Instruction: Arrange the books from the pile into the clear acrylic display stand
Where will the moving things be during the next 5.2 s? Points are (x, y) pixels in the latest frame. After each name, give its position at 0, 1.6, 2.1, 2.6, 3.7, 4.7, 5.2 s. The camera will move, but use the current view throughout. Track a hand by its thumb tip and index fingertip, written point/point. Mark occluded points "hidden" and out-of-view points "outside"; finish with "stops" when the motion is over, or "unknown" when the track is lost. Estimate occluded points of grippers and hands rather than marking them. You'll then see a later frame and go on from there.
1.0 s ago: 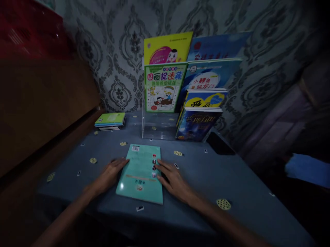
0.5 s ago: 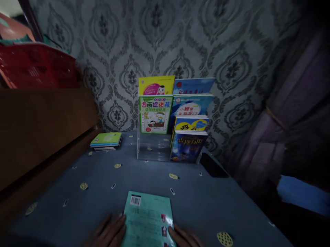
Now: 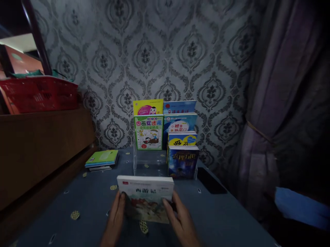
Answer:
white illustrated book with teal back cover: (146, 200) (145, 182) (148, 159) (153, 139) (149, 118) (148, 124) (147, 125)
right hand: (165, 204)/(164, 190) (158, 177)/(156, 174) (160, 154)/(158, 155) (163, 137)/(164, 139) unknown

